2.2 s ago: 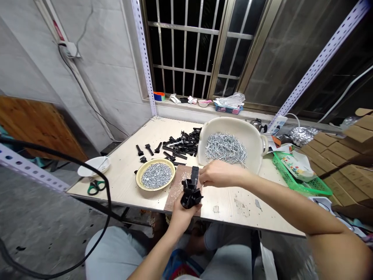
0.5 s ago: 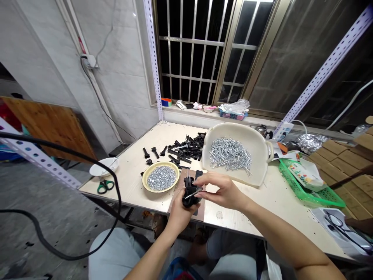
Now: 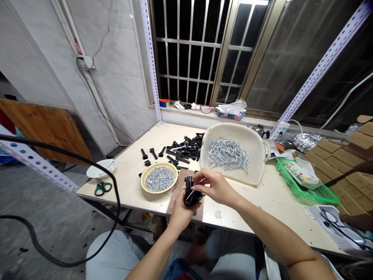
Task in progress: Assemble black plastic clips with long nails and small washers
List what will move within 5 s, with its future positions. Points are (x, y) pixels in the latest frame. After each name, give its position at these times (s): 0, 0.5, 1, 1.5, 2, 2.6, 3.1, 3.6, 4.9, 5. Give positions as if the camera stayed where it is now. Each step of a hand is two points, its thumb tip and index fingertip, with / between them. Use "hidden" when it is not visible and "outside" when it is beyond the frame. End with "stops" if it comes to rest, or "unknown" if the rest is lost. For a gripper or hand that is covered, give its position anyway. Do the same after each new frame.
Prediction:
bunch of black plastic clips: (192, 193) (194, 193) (194, 192) (192, 192) (195, 183) (194, 174) (199, 176) (204, 177) (220, 183) (220, 183)
left hand: (199, 201)/(195, 187) (201, 203)/(198, 190) (204, 208)/(202, 188) (205, 208)/(202, 188) (207, 198)/(204, 182) (202, 183)/(199, 173) (201, 184)/(202, 174) (210, 183)/(207, 173) (224, 185)/(225, 185) (223, 181)/(223, 180)
right hand: (194, 189)/(193, 181) (192, 194)/(189, 178) (207, 175)/(203, 170) (211, 196)/(199, 173) (216, 186)/(209, 179) (219, 186)/(212, 183) (219, 186)/(212, 185) (220, 185)/(213, 185) (226, 192)/(228, 191) (228, 193)/(229, 191)

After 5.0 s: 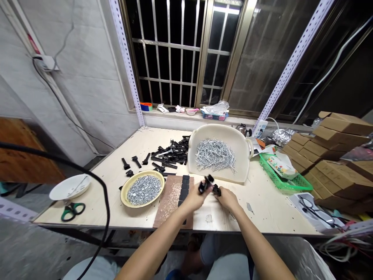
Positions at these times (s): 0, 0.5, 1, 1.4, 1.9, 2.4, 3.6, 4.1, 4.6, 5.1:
black plastic clip with nail: hidden hidden hidden (199, 199) (218, 207) (191, 194) (184, 200) (187, 200) (189, 203) (193, 197)
left hand: (211, 186)/(211, 184) (212, 187)/(207, 185) (198, 200)/(200, 208) (158, 190)/(158, 192) (145, 192)/(145, 192) (137, 184)/(139, 182) (172, 194)/(170, 193) (176, 198)/(176, 200) (178, 201)/(177, 200) (173, 203)/(171, 195)
right hand: (218, 196)/(219, 193) (222, 192)/(225, 194) (204, 186)/(211, 176) (192, 189)/(192, 195) (213, 189)/(212, 191) (188, 191)/(186, 193) (179, 197)/(180, 200) (185, 200)/(185, 205) (185, 204)/(185, 207) (188, 199)/(191, 198)

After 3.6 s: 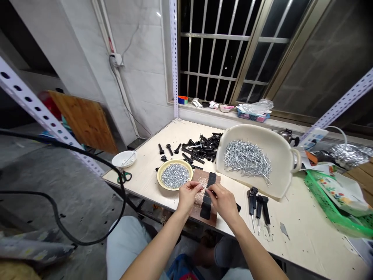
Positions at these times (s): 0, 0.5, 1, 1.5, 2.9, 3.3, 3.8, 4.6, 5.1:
black plastic clip with nail: (266, 210) (266, 210) (266, 210) (266, 210) (276, 207) (270, 207) (230, 193) stops
left hand: (202, 185)/(200, 184) (207, 191)/(205, 192) (207, 194)/(206, 192) (202, 194)/(200, 186) (182, 172)/(179, 174) (189, 168)/(188, 169) (209, 185)/(203, 180) stops
right hand: (209, 190)/(209, 194) (215, 195)/(213, 199) (215, 199)/(214, 201) (214, 194)/(218, 195) (272, 226)/(267, 226) (253, 202)/(246, 201) (215, 189)/(213, 192) (214, 192)/(213, 195) (213, 192)/(213, 192)

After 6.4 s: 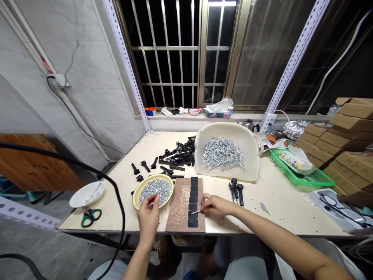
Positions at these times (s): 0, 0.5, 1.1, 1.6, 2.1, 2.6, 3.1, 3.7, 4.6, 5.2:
black plastic clip with nail: (205, 209) (240, 222) hidden hidden hidden hidden hidden hidden hidden hidden
black plastic clip with nail: (241, 194) (241, 194) (243, 192) (223, 193) (210, 204) (207, 204) (206, 202) (205, 203) (203, 185) outside
left hand: (162, 196)/(160, 194) (158, 190)/(156, 192) (166, 184)/(165, 186) (198, 193)/(195, 193) (193, 193)/(188, 190) (192, 193)/(185, 190) (192, 194)/(183, 189) (174, 199)/(168, 194) (171, 207)/(168, 201) (229, 223)/(233, 227)
right hand: (203, 203)/(200, 205) (238, 233)/(234, 232) (245, 209)/(243, 211) (220, 193)/(218, 194) (206, 200)/(208, 204) (202, 200)/(203, 205) (201, 199)/(201, 204) (200, 199)/(202, 199) (196, 192)/(197, 194) outside

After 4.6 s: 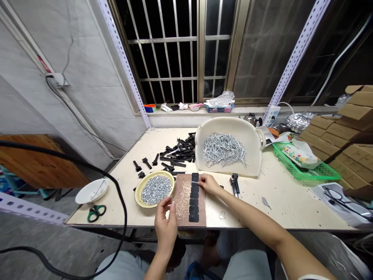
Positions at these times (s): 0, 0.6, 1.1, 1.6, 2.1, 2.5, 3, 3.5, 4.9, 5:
black plastic clip with nail: (203, 183) outside hidden hidden hidden hidden hidden hidden hidden hidden
black plastic clip with nail: (233, 186) (233, 186) (239, 188) (227, 183) (210, 200) (209, 203) (211, 203) (206, 181) (288, 251) (312, 275)
left hand: (171, 205)/(168, 199) (230, 221)/(234, 225) (228, 221)/(227, 224) (202, 196)/(199, 193) (194, 194)/(191, 190) (194, 196)/(186, 189) (194, 196)/(186, 188) (186, 196)/(178, 187) (160, 188)/(159, 189) (160, 187)/(159, 189)
right hand: (197, 190)/(198, 192) outside (243, 200)/(239, 201) (222, 191)/(222, 197) (206, 198)/(205, 201) (205, 200)/(205, 204) (205, 203)/(204, 202) (203, 183)/(204, 186) (292, 266)/(289, 265) (306, 269)/(302, 264)

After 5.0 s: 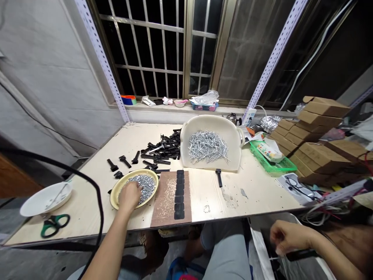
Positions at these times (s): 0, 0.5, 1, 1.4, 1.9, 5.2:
black plastic clip with nail: (219, 178) (220, 176) (192, 192) (194, 196) (195, 182) hidden
left hand: (141, 187)/(140, 189) (154, 186)/(147, 184) (176, 193)/(171, 188) (179, 196)/(170, 187) (178, 195)/(166, 183) (183, 158)/(183, 154)
right hand: (274, 244)/(270, 240) (218, 186)/(214, 189) (188, 193)/(188, 195) (187, 196)/(190, 198) (192, 183)/(189, 183) unknown

